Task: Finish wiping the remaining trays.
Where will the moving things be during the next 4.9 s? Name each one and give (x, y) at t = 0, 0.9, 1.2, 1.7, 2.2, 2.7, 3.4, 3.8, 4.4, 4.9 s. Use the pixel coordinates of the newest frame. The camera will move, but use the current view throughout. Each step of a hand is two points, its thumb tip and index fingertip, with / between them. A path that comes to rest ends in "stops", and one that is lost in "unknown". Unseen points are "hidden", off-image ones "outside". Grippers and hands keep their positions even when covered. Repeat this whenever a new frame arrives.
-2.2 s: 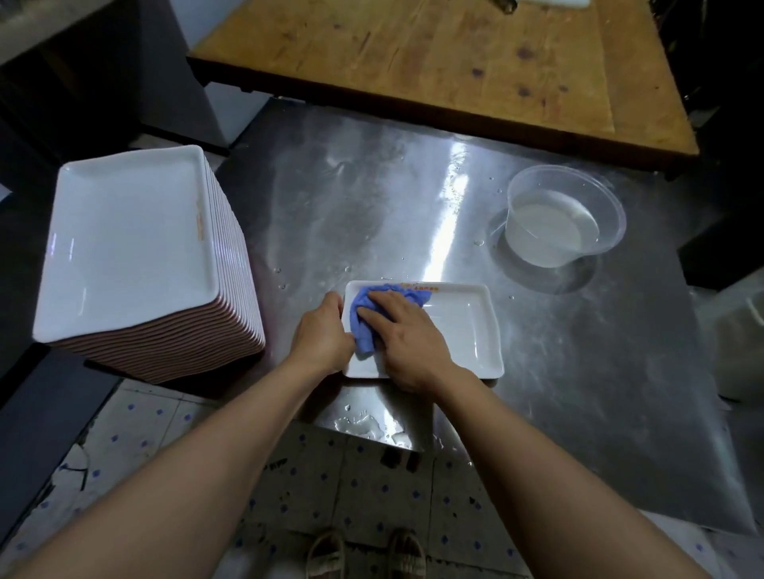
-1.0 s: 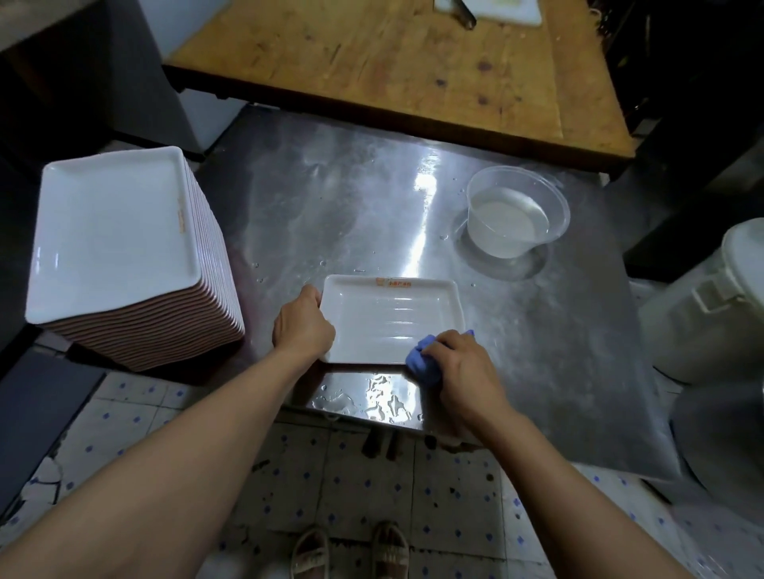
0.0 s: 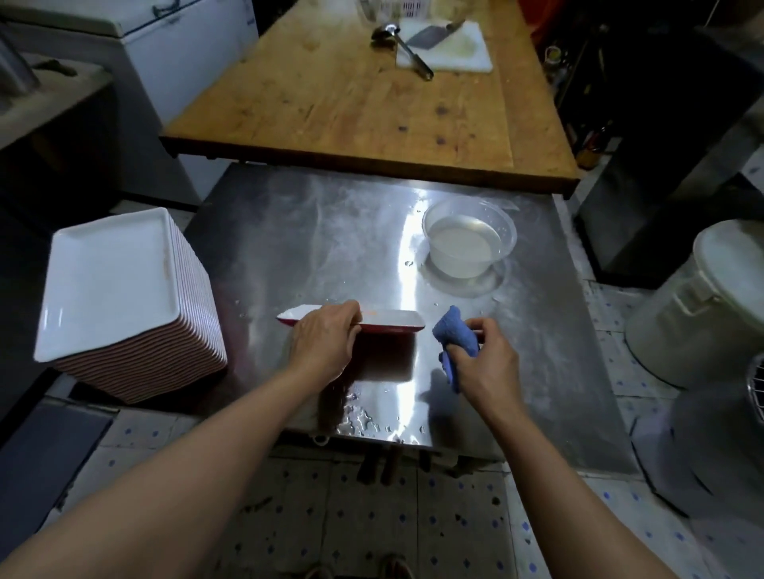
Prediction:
blue cloth: (454, 338) (313, 143) (317, 119) (408, 121) (438, 206) (451, 203) (430, 144) (370, 160) (357, 161) (456, 247)
red and white rectangular tray: (356, 319) (338, 308) (334, 283) (350, 222) (350, 187) (319, 225) (327, 169) (354, 180) (314, 227) (330, 241)
left hand: (357, 321)/(355, 317) (286, 237)/(293, 235) (275, 220)/(276, 214) (276, 188)/(275, 184) (291, 177)/(288, 166) (240, 102)/(285, 114) (258, 123)/(264, 112) (286, 141)/(311, 143) (239, 173)/(275, 191) (243, 194)/(283, 209)
right hand: (455, 344)/(460, 330) (297, 184)/(303, 137) (320, 138)/(318, 92) (383, 145)/(415, 75) (406, 234)/(438, 167) (429, 245)/(415, 174) (420, 193)/(417, 128) (333, 241)/(335, 171) (349, 184)/(354, 131) (449, 242)/(438, 225)

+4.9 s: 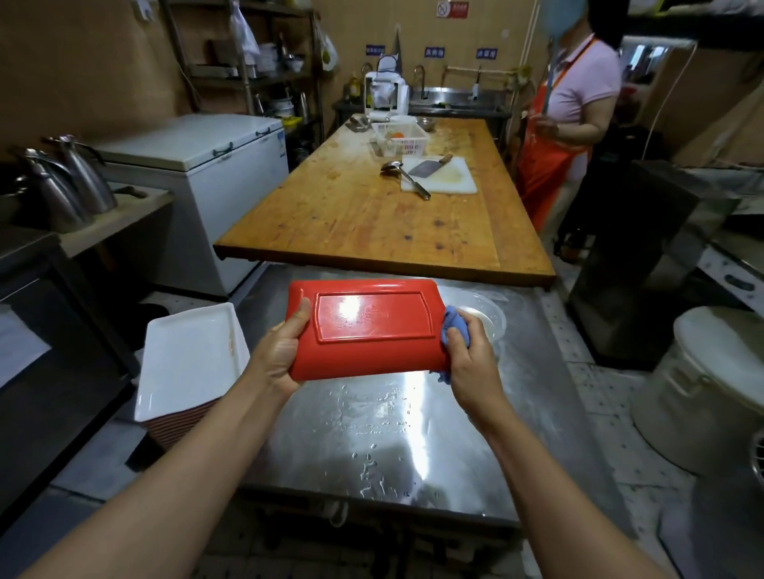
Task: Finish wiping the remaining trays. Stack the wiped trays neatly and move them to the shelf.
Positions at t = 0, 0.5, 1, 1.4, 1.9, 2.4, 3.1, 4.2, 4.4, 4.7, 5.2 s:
blue cloth: (455, 331) (468, 402) (459, 436) stops
red and white rectangular tray: (368, 327) (366, 359) (358, 372) (328, 352) (216, 373) (178, 344) (196, 352) hidden hidden hidden hidden
stack of red and white trays: (191, 370) (191, 370) (191, 370) (191, 370) (191, 370) (191, 370) (191, 370) (132, 359) (122, 355) (103, 360) (107, 369)
left hand: (314, 297)/(336, 306) (337, 335)/(337, 341) (334, 353)/(333, 356) (340, 374)/(330, 377) (207, 413)/(220, 416) (133, 369)/(119, 344) (157, 377)/(151, 354) (158, 365)/(181, 364) (160, 367)/(180, 364) (139, 378)/(161, 371) (146, 388)/(164, 380)
right hand: (450, 327)/(442, 316) (462, 410)/(468, 392) (440, 411)/(446, 386) (386, 312)/(377, 340) (282, 354)/(270, 360) (237, 335)/(227, 336) (239, 343)/(237, 337) (218, 353)/(220, 359) (213, 350)/(207, 357) (201, 364)/(202, 370) (207, 364)/(197, 369)

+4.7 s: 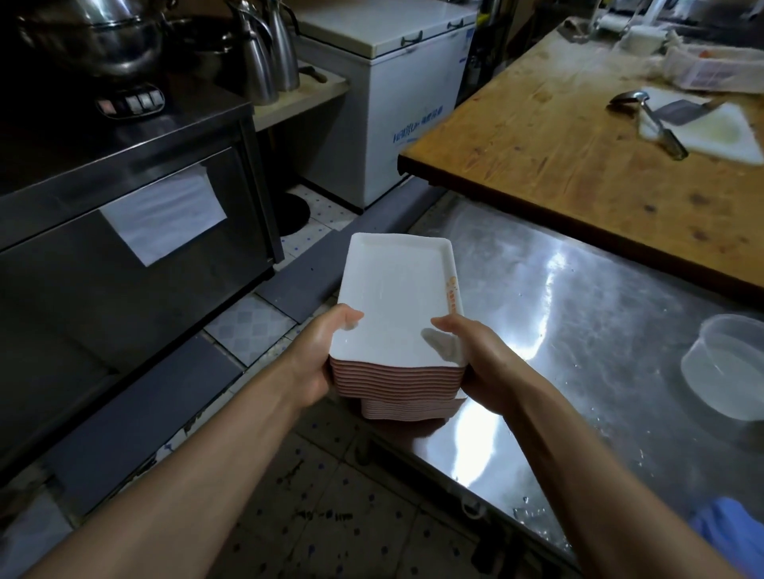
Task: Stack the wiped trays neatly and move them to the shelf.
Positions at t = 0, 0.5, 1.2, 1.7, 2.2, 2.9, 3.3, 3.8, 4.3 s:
stack of red and white trays: (399, 316) (396, 328) (392, 241) outside outside outside outside outside outside
left hand: (363, 315)/(385, 314) (366, 329)/(383, 324) (347, 258)/(372, 253) (200, 140)/(216, 121) (50, 45)/(58, 6) outside outside outside outside
right hand: (429, 320)/(420, 323) (434, 322)/(418, 322) (433, 251)/(426, 252) (311, 133)/(298, 119) (156, 68)/(168, 31) outside outside outside outside

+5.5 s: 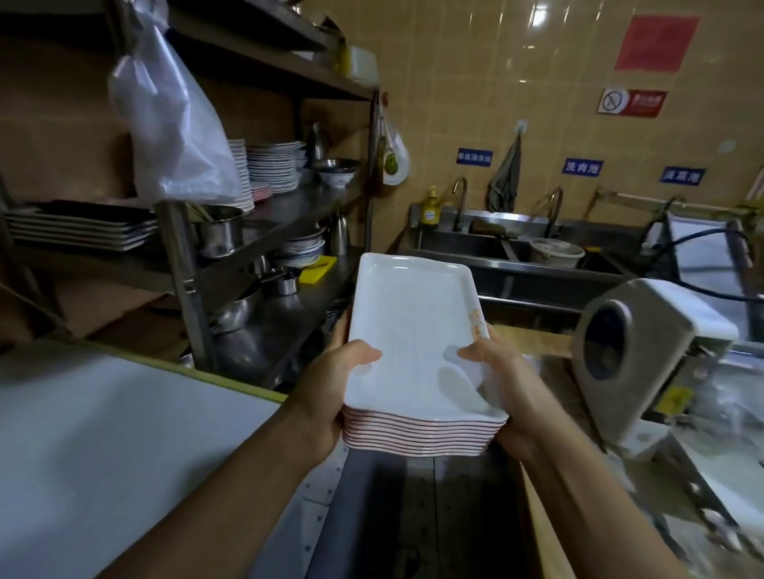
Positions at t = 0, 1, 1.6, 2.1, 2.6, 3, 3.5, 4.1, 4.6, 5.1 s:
stack of red and white trays: (420, 352) (368, 197) (338, 176) (316, 162) (305, 155) (300, 156) (297, 156) (302, 155) (304, 152) (295, 153)
left hand: (379, 353)/(386, 308) (352, 199)/(353, 187) (328, 178)/(326, 171) (299, 171)/(292, 163) (284, 169)/(273, 162) (277, 171)/(270, 164) (275, 174)/(271, 165) (275, 171)/(271, 172) (292, 160)/(260, 161) (280, 183)/(269, 166)
right hand: (450, 351)/(445, 320) (379, 199)/(374, 186) (343, 178)/(336, 172) (313, 170)/(303, 166) (291, 163)/(280, 164) (282, 164)/(273, 167) (279, 161)/(273, 168) (294, 189)/(289, 159) (288, 184)/(287, 159) (281, 184)/(277, 159)

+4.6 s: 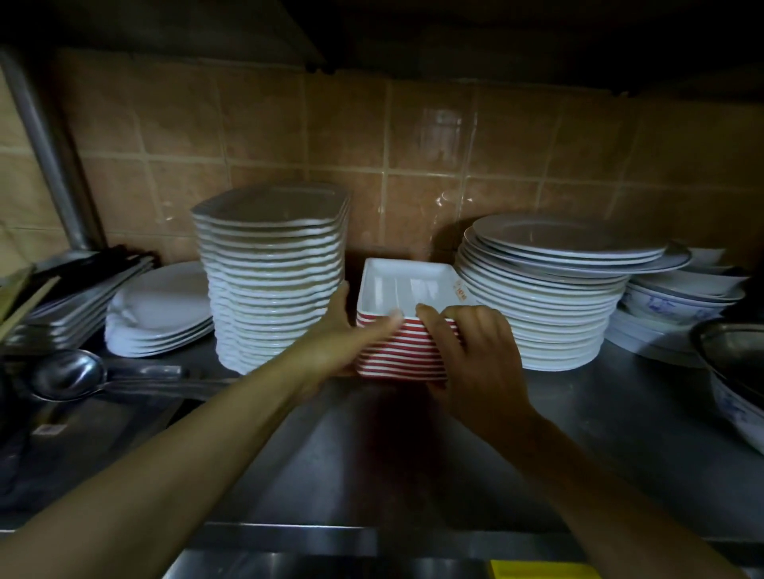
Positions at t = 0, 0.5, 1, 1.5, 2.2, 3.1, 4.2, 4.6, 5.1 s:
stack of red and white trays: (406, 316) (404, 300) (410, 292) (408, 287) (416, 286) (239, 370) hidden hidden hidden
left hand: (413, 317)/(367, 279) (387, 353)/(377, 301) (383, 341)/(376, 292) (378, 330)/(380, 287) (390, 335)/(381, 270) outside unknown
right hand: (416, 368)/(432, 304) (413, 355)/(423, 289) (430, 336)/(428, 281) (432, 344)/(430, 297) (422, 335)/(432, 281) outside unknown

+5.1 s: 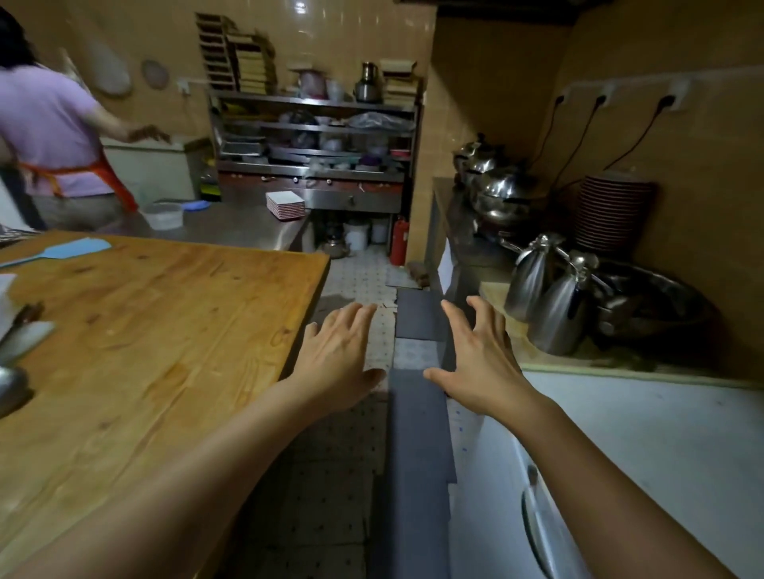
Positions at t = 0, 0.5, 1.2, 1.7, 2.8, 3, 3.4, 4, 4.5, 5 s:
left hand: (389, 364)/(377, 292) (380, 258)/(372, 219) (372, 190)/(365, 167) (363, 171)/(354, 154) (306, 155)/(291, 144) (295, 160)/(280, 150) (273, 171)/(258, 164) (277, 188)/(272, 185) (291, 193)/(306, 193) (290, 203)/(300, 213)
right hand: (421, 365)/(445, 292) (402, 263)/(413, 223) (378, 194)/(386, 169) (368, 173)/(371, 154) (309, 155)/(300, 142) (296, 159)/(284, 146) (274, 171)/(256, 159) (272, 187)/(256, 183) (279, 197)/(268, 202) (280, 201)/(277, 207)

